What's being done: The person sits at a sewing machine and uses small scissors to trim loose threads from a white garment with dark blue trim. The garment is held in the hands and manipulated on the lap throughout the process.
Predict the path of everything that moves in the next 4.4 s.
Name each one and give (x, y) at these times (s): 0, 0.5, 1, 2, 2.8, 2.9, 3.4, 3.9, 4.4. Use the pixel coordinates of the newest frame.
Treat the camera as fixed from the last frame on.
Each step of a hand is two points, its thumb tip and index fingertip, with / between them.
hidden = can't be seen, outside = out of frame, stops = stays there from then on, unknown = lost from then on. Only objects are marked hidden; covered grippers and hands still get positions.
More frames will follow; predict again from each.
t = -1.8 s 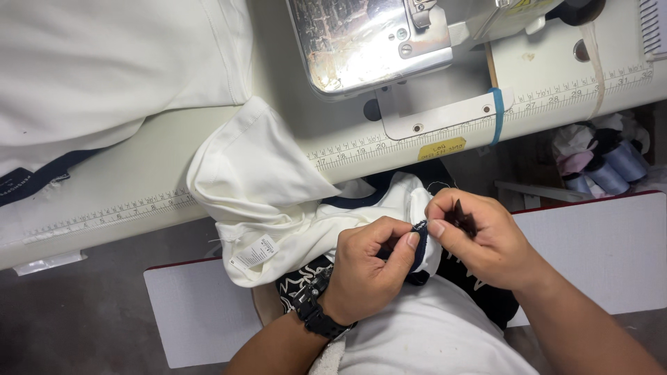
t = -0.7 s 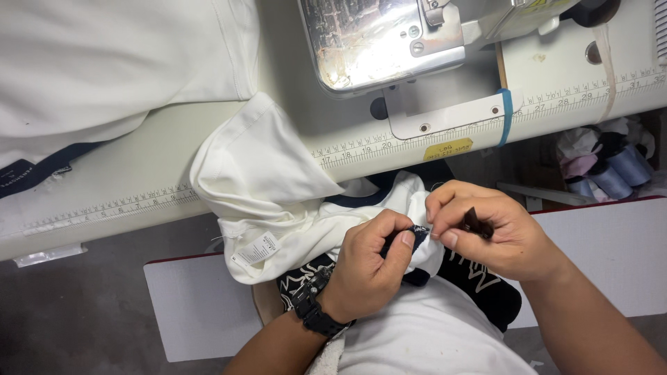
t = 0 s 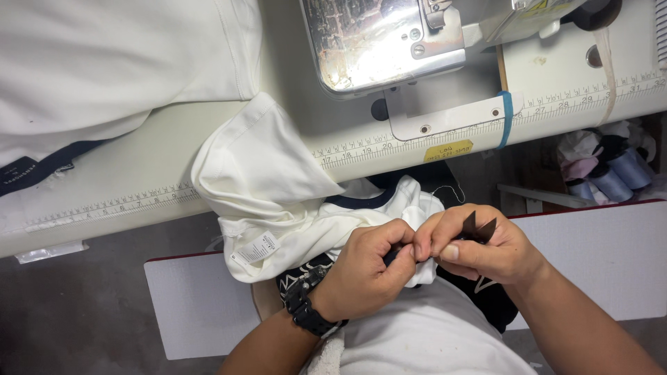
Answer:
small black thread snips: (476, 231) (485, 251) (503, 245) (462, 246) (471, 242) (466, 242) (462, 249) (450, 247) (439, 236)
left hand: (413, 249)/(415, 257) (416, 255)/(417, 266) (397, 230)/(397, 241) (412, 239)/(414, 241) (406, 234)/(410, 236) (406, 236)/(409, 240) (409, 241)/(413, 243) (407, 240)/(407, 246) (405, 231)/(409, 244)
right hand: (447, 251)/(433, 253) (450, 264)/(442, 272) (476, 248)/(465, 245) (447, 256)/(445, 218) (443, 251)/(444, 216) (445, 255)/(444, 214) (442, 252)/(444, 217) (430, 252)/(431, 222) (432, 249)/(421, 225)

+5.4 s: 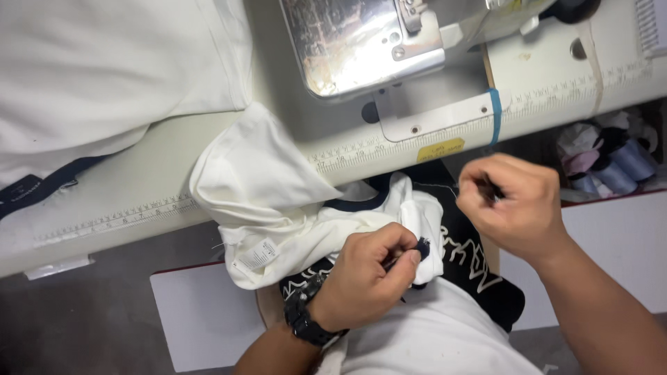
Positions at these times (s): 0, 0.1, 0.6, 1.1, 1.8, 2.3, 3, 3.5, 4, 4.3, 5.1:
small black thread snips: (489, 191) (488, 196) (478, 211) (457, 241) (459, 243) (454, 246) (458, 238) (470, 232) (472, 231) (473, 229) (466, 244)
left hand: (414, 254)/(407, 264) (412, 243)/(410, 247) (411, 237)/(409, 245) (406, 238)/(408, 243) (402, 238)/(405, 242) (404, 241)/(408, 243) (415, 247)/(412, 252) (418, 229)/(416, 235) (425, 239)/(419, 240) (420, 238)/(419, 238) (416, 239)/(417, 239)
right hand: (474, 180)/(468, 193) (472, 186)/(466, 197) (451, 226)/(464, 176) (444, 253)/(440, 215) (442, 256)/(437, 216) (438, 253)/(439, 220) (424, 238)/(438, 251) (431, 238)/(436, 240) (444, 236)/(437, 248) (443, 235)/(431, 235) (450, 256)/(445, 215)

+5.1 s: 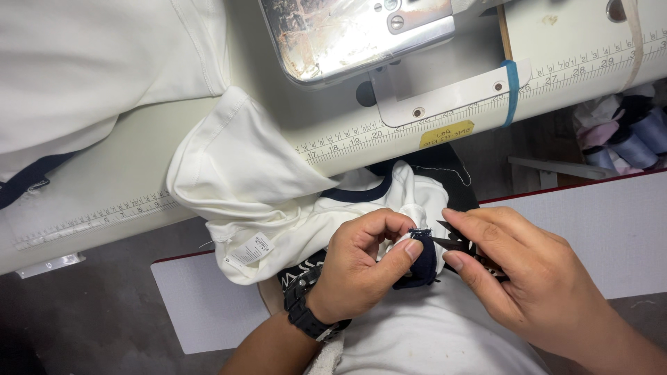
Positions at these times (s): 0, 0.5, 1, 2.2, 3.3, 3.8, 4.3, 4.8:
small black thread snips: (470, 247) (464, 248) (474, 244) (468, 240) (466, 213) (494, 208) (508, 210) (469, 239)
left hand: (415, 241)/(415, 241) (413, 246)/(416, 242) (411, 245)/(411, 244) (420, 250)/(410, 253) (378, 226)/(389, 222) (419, 236)/(427, 238) (421, 235)/(424, 236) (421, 233)/(425, 230)
right hand: (452, 259)/(447, 214) (445, 254)/(445, 215) (445, 253)/(454, 211) (434, 236)/(442, 247) (432, 220)/(429, 229) (447, 226)/(443, 226) (460, 221)/(455, 225) (461, 244)/(459, 204)

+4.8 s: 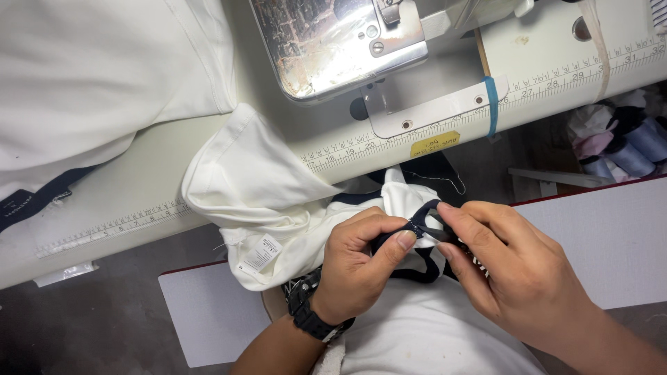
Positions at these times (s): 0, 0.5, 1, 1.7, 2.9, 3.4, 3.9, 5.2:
small black thread snips: (455, 239) (452, 243) (443, 242) (437, 240) hidden (462, 241) (466, 228) (452, 261)
left hand: (411, 234)/(415, 232) (411, 238)/(416, 237) (410, 238)/(413, 239) (409, 238)/(411, 238) (409, 239)/(415, 239) (404, 237)/(409, 239) (408, 244)/(409, 254) (408, 249)/(414, 254)
right hand: (449, 244)/(445, 206) (446, 243)/(442, 213) (449, 243)/(430, 223) (439, 241)/(428, 221) (441, 243)/(424, 227) (443, 253)/(448, 218) (432, 246)/(411, 209) (452, 264)/(424, 259)

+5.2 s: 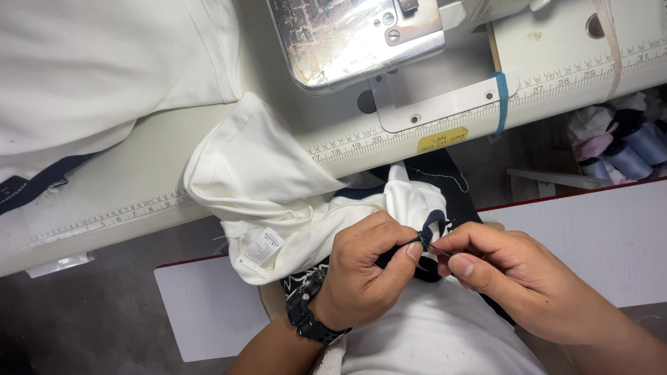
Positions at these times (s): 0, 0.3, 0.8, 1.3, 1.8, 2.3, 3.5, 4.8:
small black thread snips: (459, 258) (458, 258) (454, 256) (449, 254) (459, 267) (459, 268) (449, 258) (474, 227)
right hand: (459, 261)/(430, 256) (457, 261)/(430, 261) (456, 259)/(433, 261) (446, 254)/(443, 269) (446, 251)/(440, 269) (447, 254)/(438, 269) (438, 250)/(433, 263) (438, 237)/(439, 246)

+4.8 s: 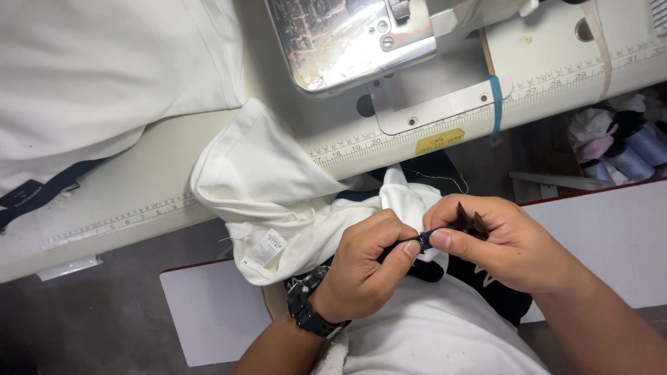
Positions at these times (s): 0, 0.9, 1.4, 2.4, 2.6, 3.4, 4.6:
small black thread snips: (471, 225) (468, 244) (492, 191) (460, 277) (476, 260) (467, 291) (490, 258)
left hand: (413, 243)/(415, 254) (416, 234)/(416, 235) (415, 240)/(417, 238) (398, 225)/(407, 220) (401, 232)/(413, 225) (419, 248)/(417, 233) (403, 238)/(411, 232)
right hand: (436, 236)/(437, 245) (434, 232)/(430, 224) (467, 181)/(456, 186) (417, 259)/(411, 251) (429, 251)/(433, 238) (431, 252)/(430, 247) (465, 238)/(462, 252)

